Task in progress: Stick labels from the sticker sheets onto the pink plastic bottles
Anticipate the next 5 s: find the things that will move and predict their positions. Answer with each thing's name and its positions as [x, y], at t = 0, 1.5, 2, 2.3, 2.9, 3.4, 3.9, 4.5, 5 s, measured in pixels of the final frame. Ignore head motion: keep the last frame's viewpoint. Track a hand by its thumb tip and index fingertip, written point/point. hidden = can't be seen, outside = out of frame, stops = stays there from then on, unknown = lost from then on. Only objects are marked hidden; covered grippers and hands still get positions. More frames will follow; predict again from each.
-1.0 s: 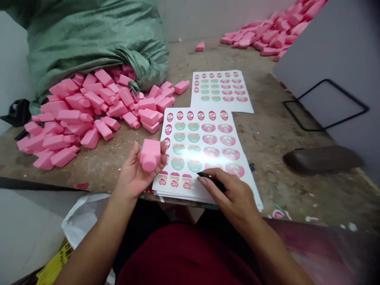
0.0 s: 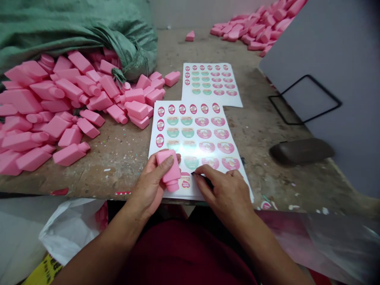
black pen-like tool: [205, 180] [208, 179] [200, 193] [231, 183] [225, 181] [221, 179] [229, 175] [231, 178] [331, 185]
pink plastic bottle: [169, 169] [168, 168] [167, 167] [167, 167] [191, 184] [193, 185] [194, 188] [198, 190] [196, 187]
pink and cream label sticker: [185, 181] [185, 181] [185, 181] [208, 190] [199, 187] [199, 185] [202, 179] [208, 188] [250, 180]
left hand: [173, 155]/[170, 152] [170, 154]/[169, 152] [166, 153]/[167, 151] [169, 152]/[168, 150] [174, 157]/[190, 157] [180, 157]/[192, 160] [204, 181]/[193, 163] [210, 188]/[198, 165] [203, 178]/[189, 159]
right hand: [198, 174]/[195, 177] [198, 174]/[196, 175] [192, 190]/[189, 175] [207, 185]/[210, 184] [203, 178]/[213, 172] [202, 177]/[209, 172] [210, 171]/[210, 170] [207, 178]/[211, 180] [262, 174]/[270, 180]

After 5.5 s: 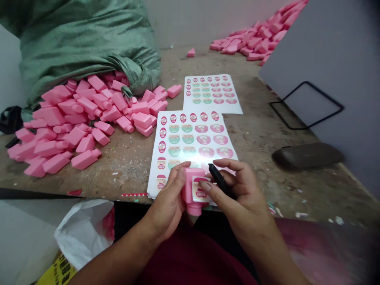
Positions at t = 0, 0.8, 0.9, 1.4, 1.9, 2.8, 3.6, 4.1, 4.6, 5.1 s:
black pen-like tool: [221, 181] [216, 180] [216, 180] [217, 179] [215, 179] [215, 175] [211, 178] [209, 180] [198, 183] [197, 181]
pink plastic bottle: [85, 159] [85, 159] [85, 159] [85, 159] [85, 159] [85, 159] [85, 159] [102, 160] [163, 169] [164, 168]
left hand: [181, 165]/[191, 163] [183, 165]/[190, 163] [185, 167]/[190, 163] [186, 168]/[190, 164] [196, 177]/[190, 164] [209, 195]/[190, 173] [79, 178]/[78, 169] [98, 161]/[88, 150] [169, 165]/[166, 155] [169, 161]/[165, 154]
right hand: [202, 180]/[214, 167] [200, 178]/[211, 167] [201, 178]/[212, 167] [201, 178]/[211, 167] [201, 177]/[210, 167] [195, 176]/[199, 173] unknown

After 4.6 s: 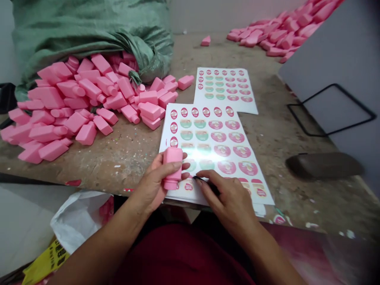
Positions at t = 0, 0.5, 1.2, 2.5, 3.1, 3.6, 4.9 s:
black pen-like tool: [209, 184] [208, 182] [209, 183] [232, 179] [237, 184] [230, 186] [224, 178]
pink plastic bottle: [173, 167] [173, 165] [175, 166] [183, 178] [199, 189] [201, 191] [176, 197]
pink and cream label sticker: [188, 184] [188, 184] [188, 184] [207, 190] [212, 194] [207, 192] [176, 196]
left hand: [182, 163]/[177, 152] [182, 159]/[175, 151] [183, 160]/[178, 153] [194, 172]/[191, 161] [198, 181]/[197, 162] [194, 164]/[197, 165] [180, 179]/[179, 176]
right hand: [202, 179]/[196, 178] [204, 176]/[200, 178] [201, 177]/[199, 180] [210, 177]/[218, 173] [215, 180]/[221, 178] [210, 181]/[216, 179] [205, 176]/[214, 180]

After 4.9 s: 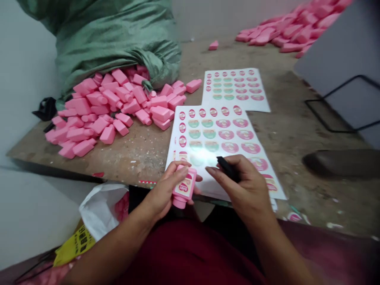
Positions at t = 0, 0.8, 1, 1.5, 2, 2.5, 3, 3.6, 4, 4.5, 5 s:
black pen-like tool: [229, 169] [226, 170] [221, 172] [216, 174] [211, 178] [212, 177] [212, 179] [212, 178] [210, 179] [221, 177] [238, 174]
pink plastic bottle: [84, 147] [80, 145] [98, 146] [193, 161] [183, 148] [185, 151] [185, 152] [184, 151] [184, 152] [185, 152] [200, 174]
pink and cream label sticker: hidden [186, 173] [186, 173] [186, 173] [186, 173] [186, 173] [186, 173] [186, 173] [186, 173] [204, 175] [205, 176]
left hand: [187, 169]/[187, 169] [92, 149]/[88, 146] [107, 148]/[95, 141] [200, 155]/[199, 151] [189, 146]/[183, 138] [192, 149]/[186, 142] [192, 149]/[186, 142] [191, 149]/[186, 142] [190, 150]/[187, 142] [193, 150]/[187, 143] [193, 149]/[202, 155]
right hand: [211, 168]/[219, 172] [213, 170]/[217, 169] [209, 169]/[211, 171] [202, 175]/[202, 168] [203, 175]/[199, 174] [205, 173]/[203, 175] [205, 175]/[203, 176] [205, 175]/[203, 176] [199, 172]/[205, 176] [213, 169]/[219, 179] [213, 169]/[213, 176]

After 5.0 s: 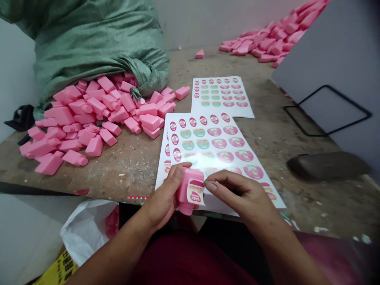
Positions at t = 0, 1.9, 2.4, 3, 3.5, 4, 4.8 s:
black pen-like tool: [229, 187] hidden [204, 177] [207, 175] [204, 173] [205, 173] hidden
pink plastic bottle: [75, 158] [72, 161] [94, 158] [173, 158] [173, 158] [172, 157] [170, 156]
pink and cream label sticker: [180, 173] [180, 173] [180, 173] [180, 173] [180, 173] [180, 173] [194, 174]
left hand: [182, 162]/[192, 166] [75, 156]/[72, 152] [98, 157]/[90, 146] [180, 152]/[178, 144] [179, 153]/[177, 145] [178, 152]/[177, 146] [174, 149]/[175, 145]

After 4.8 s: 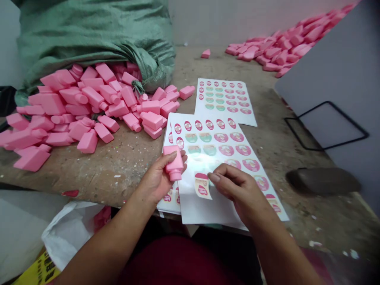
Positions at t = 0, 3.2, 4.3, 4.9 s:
black pen-like tool: hidden [263, 204] [244, 210] [243, 210]
pink plastic bottle: hidden [65, 164] [206, 187] [211, 189]
white sticker sheet: [223, 166] [205, 172] [213, 168] [213, 168]
left hand: [177, 154]/[178, 148] [50, 154]/[66, 149] [228, 181]/[208, 172] [230, 183]/[218, 177]
right hand: [204, 174]/[215, 185] [241, 200]/[241, 193] [234, 201]/[230, 204] [231, 201]/[231, 205]

